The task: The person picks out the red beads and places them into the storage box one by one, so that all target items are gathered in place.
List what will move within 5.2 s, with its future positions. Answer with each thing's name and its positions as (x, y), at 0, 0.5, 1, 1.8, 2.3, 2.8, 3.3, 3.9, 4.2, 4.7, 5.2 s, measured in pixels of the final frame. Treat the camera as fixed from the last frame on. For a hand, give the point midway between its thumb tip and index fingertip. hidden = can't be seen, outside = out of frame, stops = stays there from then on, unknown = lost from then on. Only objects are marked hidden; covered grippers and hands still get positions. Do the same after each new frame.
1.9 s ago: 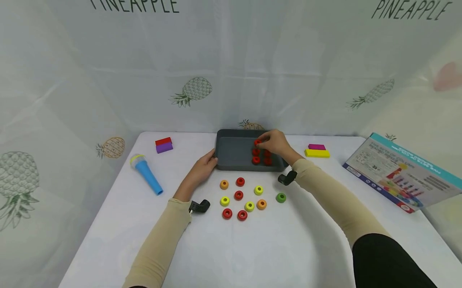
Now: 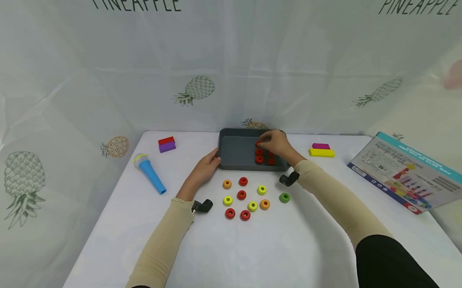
red bead: (243, 182) (243, 182) (243, 182) (243, 182) (245, 170) (247, 154) (247, 157) stops
right hand: (261, 142) (254, 164) (244, 185) (244, 185) (246, 172) (248, 155) (248, 158) (248, 158) (246, 160) (241, 188) (240, 197)

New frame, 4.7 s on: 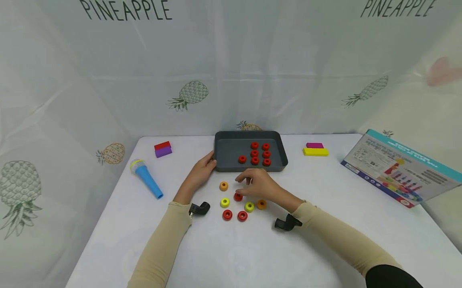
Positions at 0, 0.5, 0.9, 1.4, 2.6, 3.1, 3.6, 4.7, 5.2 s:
red bead: (238, 197) (238, 196) (239, 196) (240, 184) (242, 152) stops
right hand: (237, 189) (236, 198) (237, 199) (239, 188) (242, 153) (242, 150) (242, 150) (224, 205) (224, 219)

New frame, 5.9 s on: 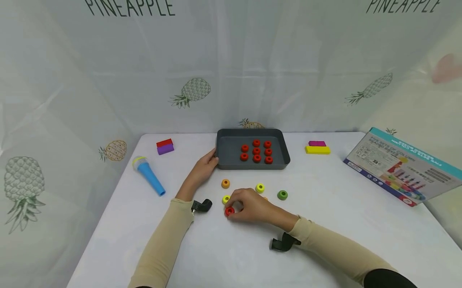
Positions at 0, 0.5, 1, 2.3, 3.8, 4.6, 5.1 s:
red bead: (230, 211) (236, 185) (244, 151) (245, 139) stops
right hand: (227, 216) (235, 188) (244, 152) (245, 138) (247, 189) (244, 219) (243, 217)

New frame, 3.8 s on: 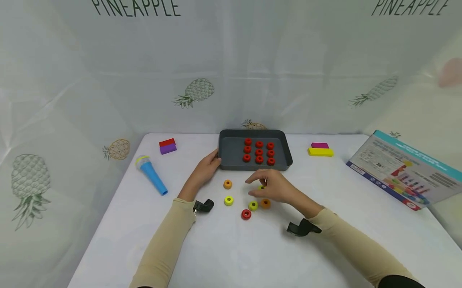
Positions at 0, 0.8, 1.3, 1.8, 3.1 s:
red bead: (246, 214) (246, 214) (245, 214) (239, 189) hidden
right hand: (249, 190) (245, 219) (244, 218) (239, 192) unknown

